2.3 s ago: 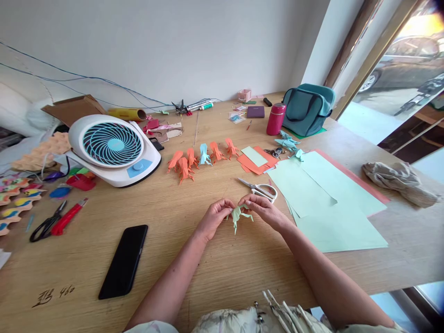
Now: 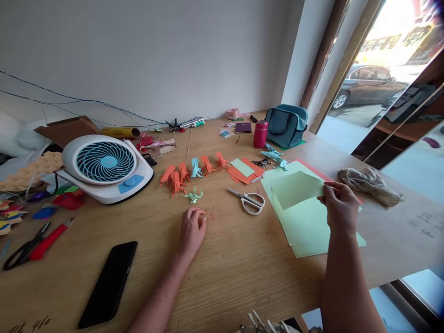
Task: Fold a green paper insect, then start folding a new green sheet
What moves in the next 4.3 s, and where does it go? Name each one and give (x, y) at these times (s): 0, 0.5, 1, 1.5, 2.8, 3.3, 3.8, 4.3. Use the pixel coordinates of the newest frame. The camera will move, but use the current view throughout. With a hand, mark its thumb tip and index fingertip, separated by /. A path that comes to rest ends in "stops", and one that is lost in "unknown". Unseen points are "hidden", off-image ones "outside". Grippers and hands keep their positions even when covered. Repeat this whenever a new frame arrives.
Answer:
small light green paper sheet: (297, 189) (243, 218) (221, 270) (232, 267) (237, 282) (232, 274) (223, 281) (218, 276)
left hand: (203, 218)/(205, 215) (234, 242)/(230, 222) (212, 249)/(201, 233) (214, 251)/(222, 253) (219, 260)/(218, 259) (180, 231)/(177, 223) (254, 297)/(255, 273) (236, 273)/(232, 286)
right hand: (321, 185)/(323, 185) (258, 243)/(256, 239) (244, 279)/(240, 273) (267, 265)/(253, 250) (269, 255)/(257, 241) (278, 248)/(267, 249) (265, 278)/(258, 282) (259, 260)/(259, 262)

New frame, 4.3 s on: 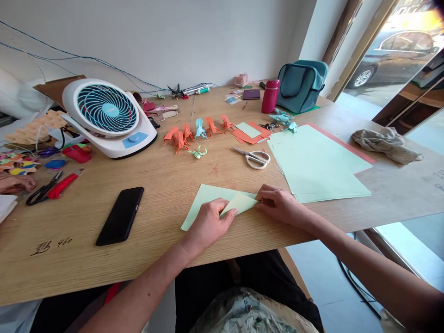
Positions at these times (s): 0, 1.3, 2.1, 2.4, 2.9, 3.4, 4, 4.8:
small light green paper sheet: (219, 203) (213, 196) (213, 195) (213, 196) (213, 195) (214, 199) (213, 194) (233, 177)
left hand: (236, 209)/(232, 219) (233, 185)/(229, 186) (236, 184)/(232, 185) (235, 184)/(233, 185) (231, 183)/(228, 185) (237, 182)/(232, 186) (232, 176)/(227, 182) (237, 175)/(235, 182)
right hand: (259, 204)/(259, 206) (247, 186)/(248, 185) (250, 187)/(248, 189) (248, 183)/(246, 184) (248, 178)/(249, 181) (247, 177)/(253, 183) (249, 172)/(252, 175) (255, 169)/(252, 176)

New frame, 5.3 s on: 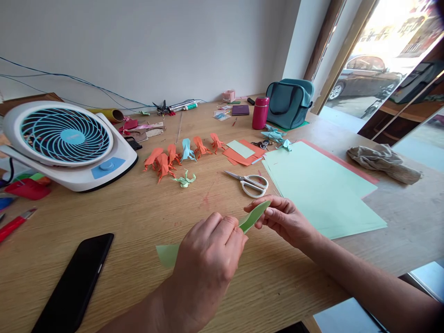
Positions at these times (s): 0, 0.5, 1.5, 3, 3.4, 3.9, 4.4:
small light green paper sheet: (243, 227) (249, 226) (251, 230) (213, 235) (207, 243) (210, 243) (206, 240)
left hand: (240, 232)/(237, 247) (245, 239)/(244, 250) (247, 244)/(247, 262) (220, 210)/(213, 219) (216, 215)/(211, 222) (217, 216)/(212, 223) (213, 213)/(207, 220)
right hand: (265, 210)/(254, 206) (266, 208)/(255, 208) (267, 208)/(256, 211) (255, 202)/(260, 209) (255, 215)/(263, 222) (260, 217)/(267, 224) (261, 209)/(268, 217)

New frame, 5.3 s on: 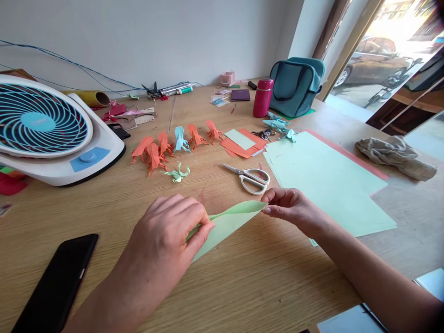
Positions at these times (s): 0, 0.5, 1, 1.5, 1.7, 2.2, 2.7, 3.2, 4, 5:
small light green paper sheet: (223, 226) (235, 223) (233, 228) (236, 228) (235, 230) (232, 230) (230, 228) (232, 241) (204, 250) (202, 253)
left hand: (206, 217)/(203, 233) (218, 231)/(213, 250) (215, 231)/(216, 244) (227, 229)/(225, 239) (225, 228)/(224, 238) (222, 226)/(220, 245) (216, 226)/(216, 243) (226, 234)/(223, 245) (203, 229)/(193, 236) (206, 230)/(202, 236)
right hand: (262, 210)/(264, 208) (262, 211)/(255, 201) (260, 209)/(257, 208) (249, 219)/(247, 220) (247, 222)/(246, 221) (250, 218)/(248, 216) (256, 209)/(253, 213) (246, 231)/(247, 235) (250, 217)/(255, 226) (248, 225)/(254, 233)

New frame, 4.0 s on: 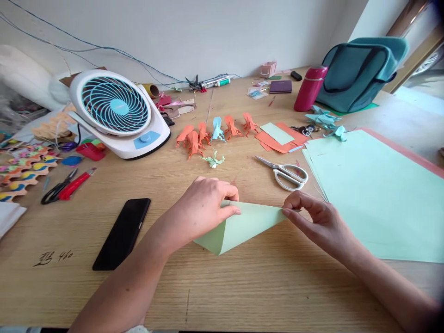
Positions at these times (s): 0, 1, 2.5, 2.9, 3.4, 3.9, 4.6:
small light green paper sheet: (237, 228) (234, 231) (238, 227) (246, 225) (245, 221) stops
left hand: (238, 210)/(229, 213) (239, 212)/(235, 216) (241, 209)/(239, 205) (242, 214)/(242, 212) (244, 236)/(242, 214) (244, 237)/(241, 212) (246, 243)/(243, 212)
right hand: (285, 208)/(289, 218) (281, 215)/(285, 225) (286, 221)/(265, 221) (290, 224)/(265, 223) (283, 222)/(266, 225) (285, 223)/(268, 227) (284, 222)/(266, 224)

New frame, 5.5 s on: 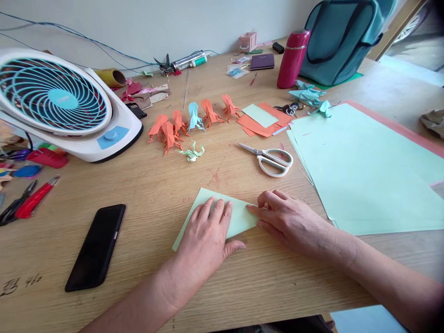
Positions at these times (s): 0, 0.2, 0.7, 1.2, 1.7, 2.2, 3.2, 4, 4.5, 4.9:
small light green paper sheet: (230, 216) (209, 214) (208, 215) (212, 214) (212, 217) (213, 217) (214, 216) (205, 218) (209, 217) (209, 217)
left hand: (241, 244)/(232, 207) (250, 257)/(249, 217) (248, 247)/(251, 216) (250, 249)/(252, 218) (261, 253)/(261, 214) (266, 252)/(268, 213) (258, 251)/(259, 223) (261, 269)/(257, 229) (246, 275)/(247, 232) (234, 282)/(234, 240)
right hand: (263, 220)/(257, 221) (262, 220)/(255, 219) (262, 220)/(253, 217) (277, 208)/(253, 209) (290, 219)/(263, 217) (295, 232)/(274, 218) (295, 232)/(274, 217) (240, 218)/(220, 212) (245, 214)/(219, 213) (247, 212)/(220, 211)

